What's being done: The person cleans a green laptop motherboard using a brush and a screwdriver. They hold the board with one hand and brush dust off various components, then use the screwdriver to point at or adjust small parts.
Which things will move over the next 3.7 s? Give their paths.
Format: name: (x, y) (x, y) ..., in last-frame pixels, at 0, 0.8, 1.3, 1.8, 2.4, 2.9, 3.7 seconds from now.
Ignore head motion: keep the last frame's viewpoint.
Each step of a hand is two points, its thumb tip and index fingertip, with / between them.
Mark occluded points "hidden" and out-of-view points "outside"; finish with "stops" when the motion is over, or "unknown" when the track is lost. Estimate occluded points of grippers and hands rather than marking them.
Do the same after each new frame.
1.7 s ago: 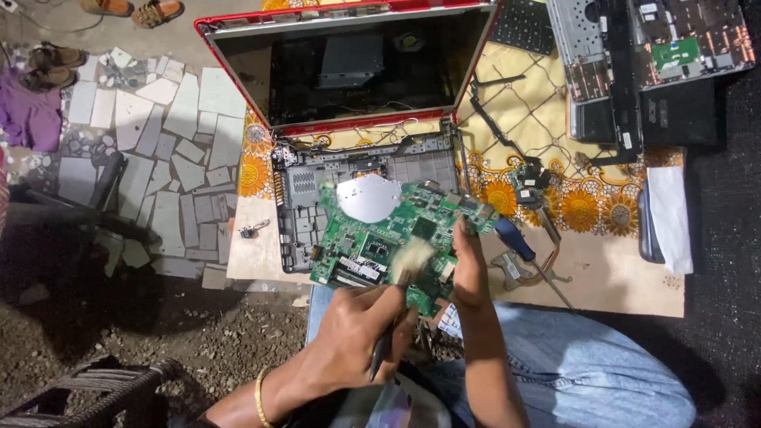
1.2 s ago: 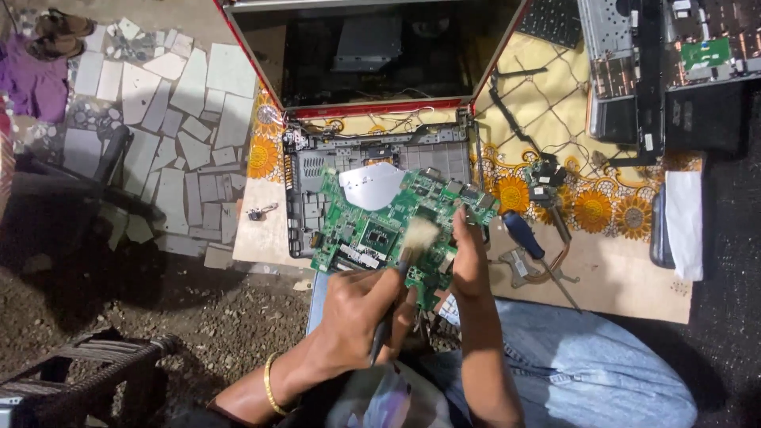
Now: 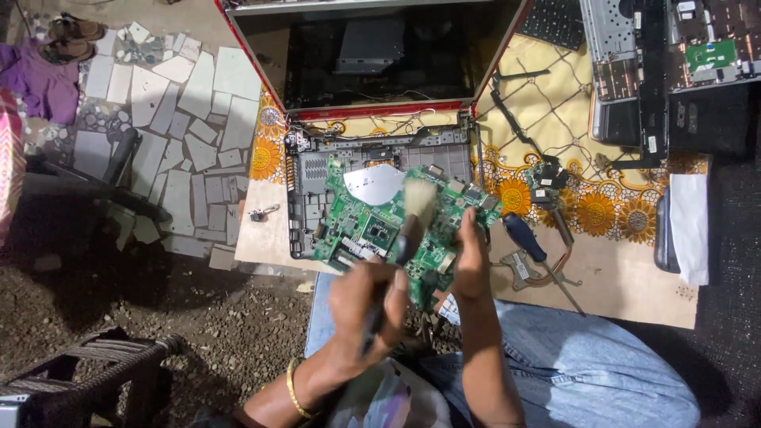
green laptop motherboard: (398, 228) (417, 217) (414, 216) (425, 210) (468, 196) (487, 198) (499, 197)
black-handled paintbrush: (398, 259) (425, 294) (432, 293) (412, 332) (395, 313) (407, 300) (401, 298)
left hand: (398, 279)/(396, 283) (426, 314)/(422, 324) (430, 319)/(426, 328) (415, 347)/(414, 361) (394, 325)/(381, 344) (406, 324)/(409, 323) (397, 311)/(391, 318)
right hand: (474, 216)/(469, 204) (496, 211)/(474, 202) (494, 224)/(500, 209) (505, 218)/(513, 206) (550, 220)/(558, 214) (567, 247)/(581, 241) (575, 250)/(587, 247)

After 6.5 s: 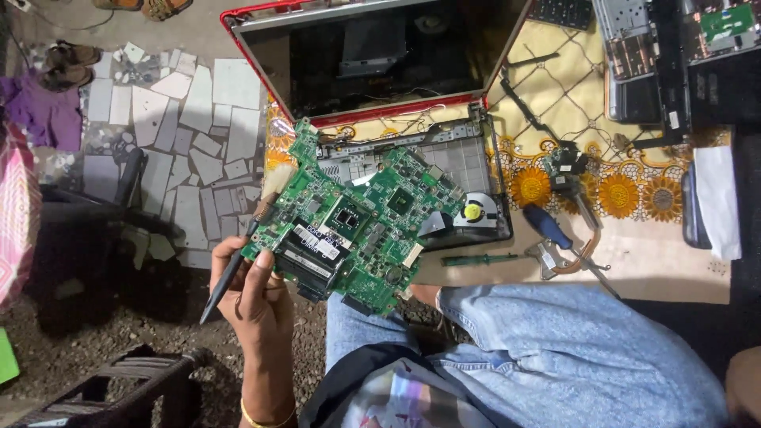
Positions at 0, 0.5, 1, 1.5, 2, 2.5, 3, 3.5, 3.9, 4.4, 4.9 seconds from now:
green laptop motherboard: (360, 224) (351, 223) (346, 222) (348, 222) (356, 222) (389, 198) (433, 192) (458, 162) (450, 169) (446, 172) (442, 203)
black-handled paintbrush: (245, 241) (239, 244) (233, 247) (236, 243) (242, 246) (280, 225) (316, 230) (329, 237) (354, 241) (389, 265) (420, 273)
left hand: (264, 253)/(241, 243) (257, 259)/(233, 249) (250, 260)/(230, 255) (251, 259)/(232, 254) (260, 261)/(239, 250) (298, 245)/(279, 236) (337, 240)/(320, 231) (332, 264)/(332, 239) (360, 262)/(354, 249) (381, 298)/(386, 286) (415, 303)/(420, 297)

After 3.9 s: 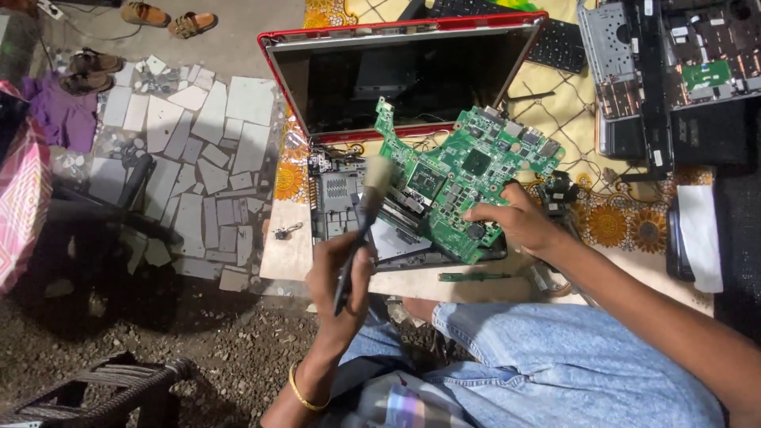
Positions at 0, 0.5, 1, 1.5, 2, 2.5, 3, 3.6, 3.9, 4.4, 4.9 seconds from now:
green laptop motherboard: (449, 184) (445, 188) (440, 215) (439, 222) (450, 229) (477, 211) (456, 205) (450, 208) (449, 210) (452, 214) (458, 212)
black-handled paintbrush: (360, 234) (392, 254) (420, 260) (419, 239) (333, 264) (344, 292) (334, 280) (370, 246) (370, 236) (307, 225) (281, 247)
left hand: (364, 253)/(359, 242) (382, 283)/(387, 274) (414, 285)/(418, 284) (411, 265)/(409, 270) (310, 280)/(313, 269) (315, 335)/(335, 303) (331, 286)/(341, 296) (359, 234)/(363, 242) (356, 218)/(363, 229) (301, 227)/(305, 234) (268, 235)/(263, 247)
right hand: (467, 214)/(499, 203) (470, 216)/(496, 208) (474, 229)/(492, 235) (470, 236)/(476, 239) (483, 234)/(493, 246) (514, 216)/(453, 210) (513, 195)/(456, 200) (478, 203)/(439, 222) (486, 206)/(443, 227) (507, 206)/(453, 222) (508, 203)/(462, 218)

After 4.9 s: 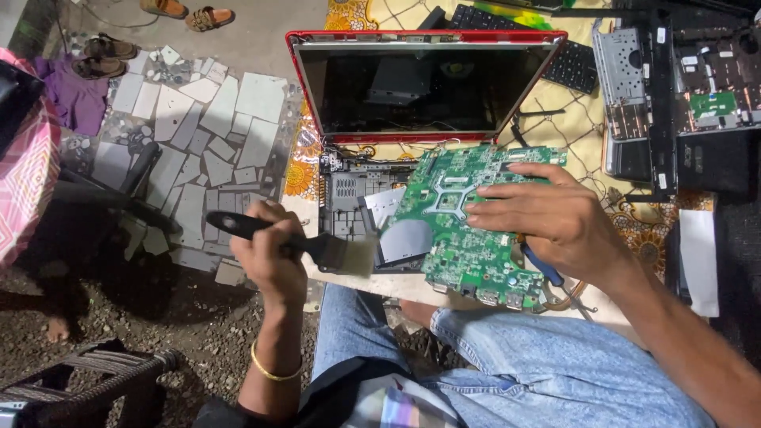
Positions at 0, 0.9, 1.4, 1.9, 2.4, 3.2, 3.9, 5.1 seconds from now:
green laptop motherboard: (473, 219) (494, 180) (500, 177) (515, 175) (524, 165) (529, 162) (534, 163) (510, 182)
black-handled paintbrush: (297, 241) (376, 230) (405, 271) (402, 270) (414, 276) (438, 300) (388, 267) (424, 277)
left hand: (286, 228)/(280, 239) (376, 252)/(378, 246) (386, 267)/(396, 275) (402, 283)/(399, 289) (414, 290)/(418, 293) (431, 325)/(429, 319) (391, 281)/(392, 282) (432, 300)/(424, 293)
right hand: (522, 214)/(477, 226) (532, 186)/(541, 160) (537, 183)/(549, 152) (552, 181)/(563, 148) (563, 172)/(573, 140) (572, 168)/(586, 135) (575, 171)/(586, 140) (553, 183)/(559, 157)

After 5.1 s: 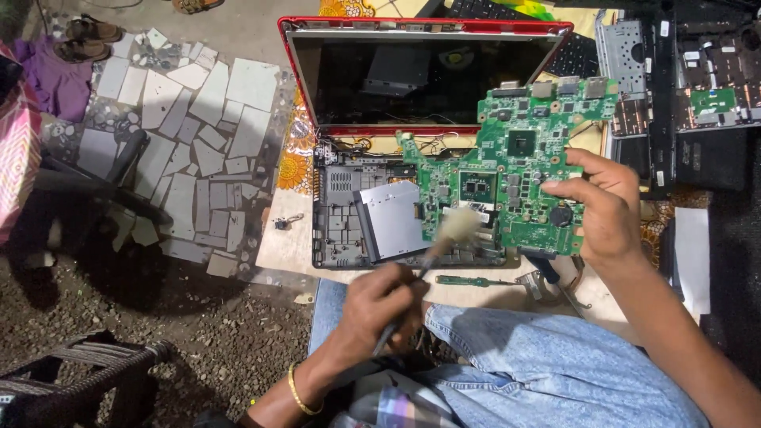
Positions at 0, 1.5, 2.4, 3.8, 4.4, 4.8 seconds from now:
green laptop motherboard: (508, 178) (487, 215) (481, 242) (483, 273) (485, 274) (484, 284)
black-handled paintbrush: (420, 276) (411, 276) (432, 269) (409, 270) (403, 280) (397, 288)
left hand: (427, 299)/(419, 292) (414, 291)/(417, 292) (427, 296)/(432, 305) (399, 288)/(409, 290) (398, 305)/(391, 316) (395, 317)/(396, 312)
right hand: (551, 181)/(558, 153) (514, 213)/(511, 181) (494, 228)/(478, 208) (480, 257)/(515, 263) (488, 256)/(467, 233) (487, 265)/(459, 257)

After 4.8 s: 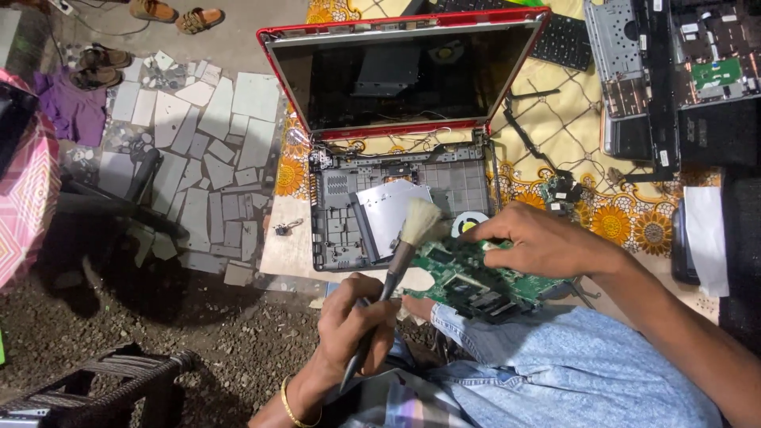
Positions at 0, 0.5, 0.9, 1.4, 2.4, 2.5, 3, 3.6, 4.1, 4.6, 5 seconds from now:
green laptop motherboard: (482, 277) (486, 264) (504, 285) (502, 283) (490, 253) (488, 250) (489, 244) (489, 243) (460, 216) (451, 228) (449, 216)
black-handled paintbrush: (389, 285) (327, 294) (352, 329) (355, 336) (408, 293) (395, 320) (399, 278) (395, 270) (439, 297) (451, 268) (477, 283)
left hand: (388, 314)/(389, 309) (303, 309)/(307, 281) (344, 340)/(353, 336) (341, 345)/(357, 349) (408, 318)/(415, 314) (404, 331)/(404, 327) (395, 295)/(413, 290) (391, 288)/(408, 281) (426, 302)/(455, 312) (456, 288)/(472, 275) (471, 304)/(484, 303)
right hand: (484, 258)/(456, 251) (522, 248)/(487, 244) (524, 253)/(492, 259) (526, 248)/(498, 257) (499, 231)/(480, 216) (503, 228)/(486, 215) (505, 222)/(489, 206) (504, 220)/(489, 202) (488, 196)/(478, 181) (488, 195)/(483, 213) (469, 189)/(474, 206)

